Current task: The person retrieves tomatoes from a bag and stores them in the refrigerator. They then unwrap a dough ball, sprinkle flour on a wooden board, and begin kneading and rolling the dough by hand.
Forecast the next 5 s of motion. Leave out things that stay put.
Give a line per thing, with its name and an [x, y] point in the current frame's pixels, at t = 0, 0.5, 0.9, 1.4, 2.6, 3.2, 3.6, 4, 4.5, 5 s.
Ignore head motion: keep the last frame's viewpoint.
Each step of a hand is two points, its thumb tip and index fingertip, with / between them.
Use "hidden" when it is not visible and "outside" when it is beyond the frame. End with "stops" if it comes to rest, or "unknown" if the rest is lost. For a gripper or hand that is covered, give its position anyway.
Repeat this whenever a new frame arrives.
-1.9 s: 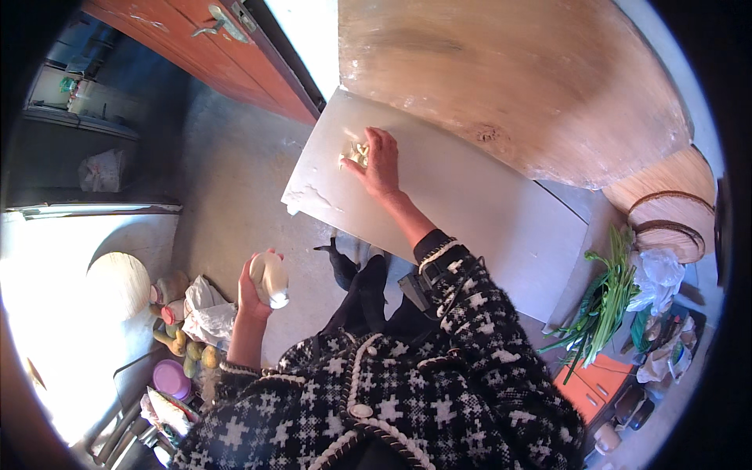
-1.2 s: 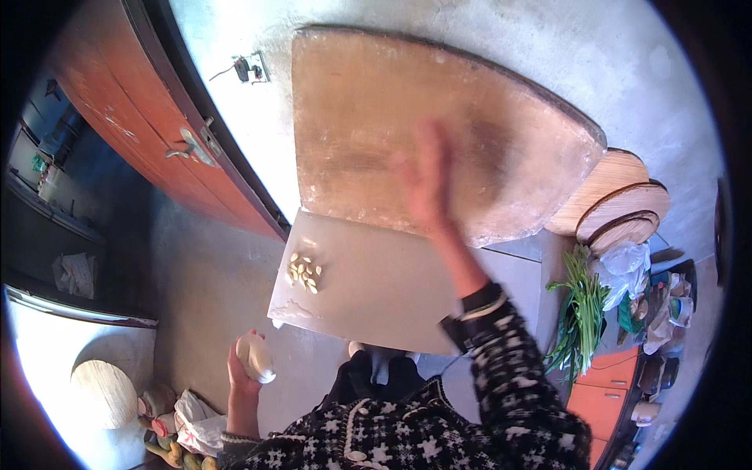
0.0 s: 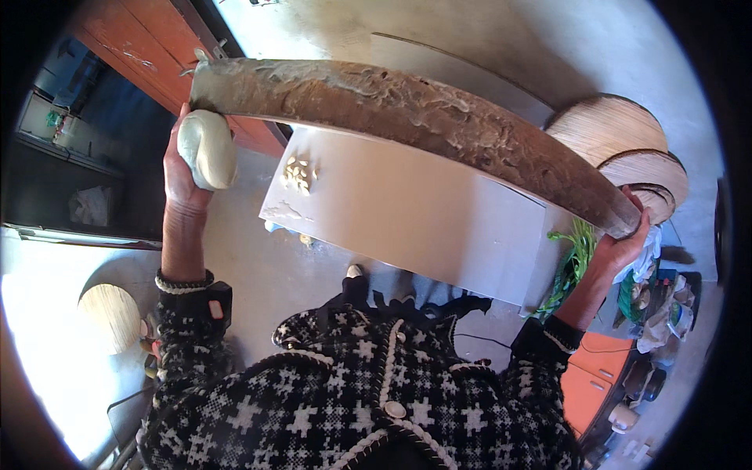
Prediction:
lump of white dough: [208, 149] [266, 227] [268, 302] [279, 314] [346, 249] [346, 249] [346, 249] hidden hidden hidden
large wooden board: [417, 120] [448, 191] [433, 226] [426, 229] [424, 207] [424, 207] [424, 207] [424, 207] hidden hidden
left hand: [180, 118]/[204, 105] [233, 184]/[264, 183] [256, 268]/[271, 260] [286, 296]/[295, 282] [268, 225]/[297, 211] [148, 278]/[154, 293] [98, 261]/[105, 242] [89, 233]/[93, 223] [87, 228]/[90, 224] [91, 204]/[95, 201]
right hand: [646, 214]/[635, 198] [642, 275]/[633, 263] [591, 308]/[586, 292] [537, 319]/[533, 311] [503, 291]/[506, 282] [355, 247]/[367, 234] [213, 195]/[218, 208] [157, 139]/[161, 141] [112, 147]/[115, 150] [105, 159]/[106, 158]

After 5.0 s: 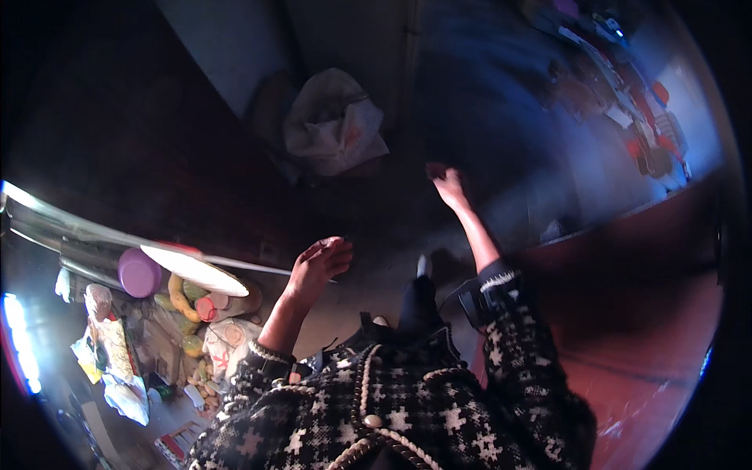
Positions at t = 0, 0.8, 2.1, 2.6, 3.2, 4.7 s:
metal flour scoop with handle: hidden [284, 145] [319, 67] [339, 54] [327, 101] hidden
white flour sack: [334, 122] [334, 122] [292, 151] [289, 151] [289, 155] [266, 112]
left hand: [331, 246]/[340, 242] [241, 214]/[249, 212] [289, 173]/[287, 181] [335, 149]/[333, 134] [289, 158]/[281, 154] [245, 156]/[258, 161]
right hand: [429, 172]/[429, 167] [314, 142]/[311, 133] [372, 84]/[367, 92] [395, 78]/[387, 84] [381, 103]/[381, 113] [291, 160]/[289, 148]

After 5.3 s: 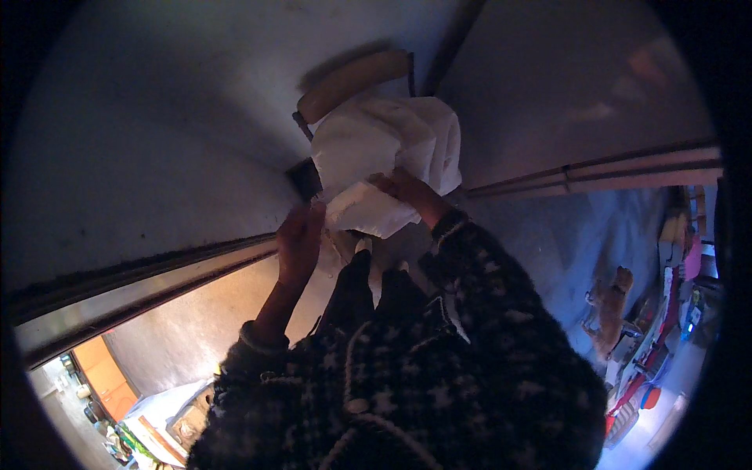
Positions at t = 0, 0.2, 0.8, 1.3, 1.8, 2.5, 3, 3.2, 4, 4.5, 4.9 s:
metal flour scoop with handle: hidden hidden hidden [433, 172] [448, 185] [554, 197] [434, 269] [315, 359] [151, 402] [92, 421] [76, 423]
white flour sack: [384, 161] [393, 158] [402, 160] [436, 168] [443, 177] [425, 173] [335, 173] [335, 173] hidden hidden hidden
left hand: [319, 207]/[322, 211] [337, 200]/[336, 197] [345, 200]/[348, 197] [384, 186]/[388, 185] [355, 187]/[359, 183] [330, 116]/[324, 104] [271, 256]/[279, 237] [214, 362]/[220, 356] [197, 428]/[210, 417] [129, 404]/[138, 392] [112, 425]/[117, 422]
right hand: [377, 187]/[373, 177] [389, 186]/[391, 173] [396, 187]/[390, 182] [463, 190]/[452, 172] [476, 207]/[459, 208] [576, 264]/[555, 264] [521, 297]/[496, 309] [429, 340]/[418, 353] [198, 357]/[209, 379] [128, 404]/[141, 410] [92, 382]/[109, 386]

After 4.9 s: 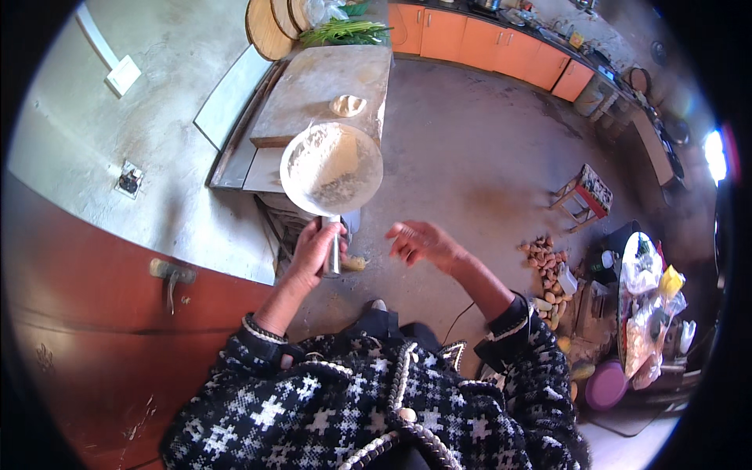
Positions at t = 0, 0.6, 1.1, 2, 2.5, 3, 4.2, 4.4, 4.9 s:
lump of white dough: [348, 106] [348, 106] [348, 106] [381, 113] [380, 105] [387, 108] [384, 168] [362, 230] [332, 268]
metal flour scoop with handle: [331, 169] [297, 98] [300, 92] [283, 139] stops
left hand: [336, 223]/[340, 226] [304, 130]/[309, 133] [299, 128]/[307, 133] [315, 129]/[305, 121] [387, 81]/[381, 78] [375, 99]/[372, 92] [357, 156]/[363, 151] [329, 222]/[338, 214] [296, 272]/[308, 254]
right hand: [396, 225]/[388, 241] [433, 135]/[432, 143] [374, 132]/[372, 123] [387, 84]/[383, 81] [400, 66]/[399, 63] [432, 23]/[425, 24] [370, 137]/[369, 134] [315, 135]/[312, 132] [290, 144]/[289, 139]

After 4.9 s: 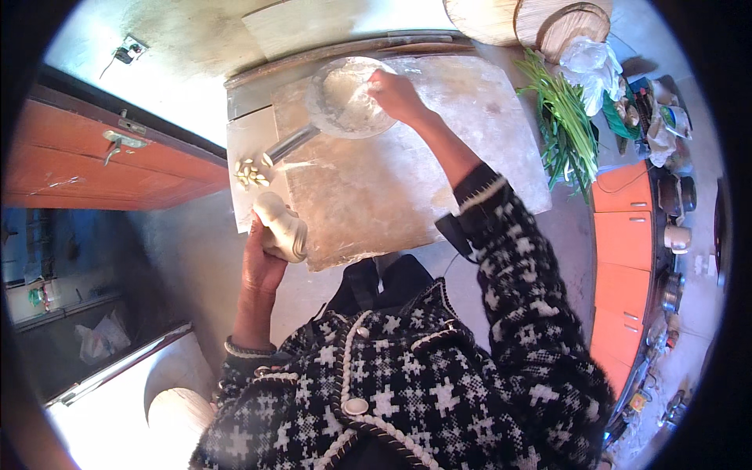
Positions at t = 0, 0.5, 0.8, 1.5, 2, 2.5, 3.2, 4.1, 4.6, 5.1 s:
lump of white dough: [282, 227] [297, 215] [310, 212] [367, 184] [401, 191] [409, 179] [407, 176] [403, 191] [399, 171] [400, 186]
left hand: [252, 213]/[276, 202] [269, 199]/[291, 187] [285, 205]/[298, 192] [353, 173]/[361, 166] [398, 190]/[389, 175] [396, 183]/[388, 171] [390, 183]/[387, 168] [386, 213]/[382, 190] [379, 184]/[373, 168] [374, 206]/[368, 184]
right hand: [368, 90]/[373, 84] [418, 155]/[421, 129] [349, 213]/[340, 179] [414, 176]/[411, 153] [393, 167]/[400, 162] [389, 137]/[397, 150] [390, 135]/[394, 142] [381, 170]/[389, 170] [380, 137]/[386, 139] [370, 169]/[374, 166]

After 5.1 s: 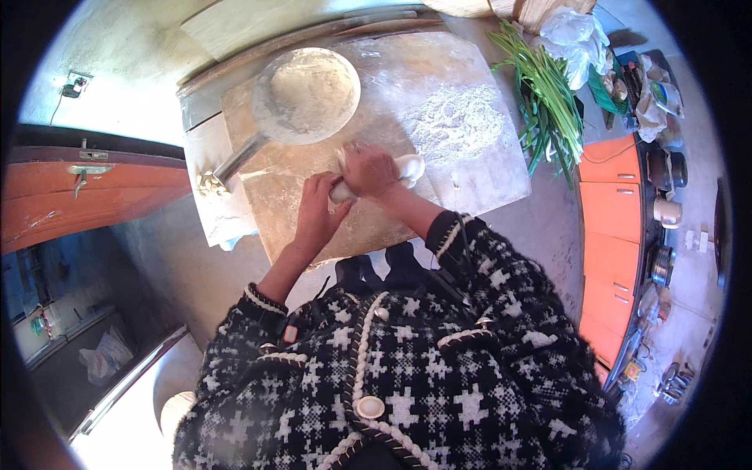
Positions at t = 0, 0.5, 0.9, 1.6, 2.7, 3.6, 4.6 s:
lump of white dough: [376, 177] [369, 185] [364, 169] [363, 173] [377, 201] [355, 174] [357, 185]
left hand: [350, 202]/[340, 179] [347, 202]/[341, 185] [335, 182]/[328, 172] [321, 185]/[317, 172] [347, 214]/[346, 185] [362, 155]/[352, 127] [306, 189]/[291, 165]
right hand: [342, 161]/[346, 156] [378, 152]/[387, 148] [372, 119]/[379, 114] [370, 115]/[370, 114] [403, 199]/[397, 169] [348, 155]/[350, 122] [401, 156]/[398, 128]

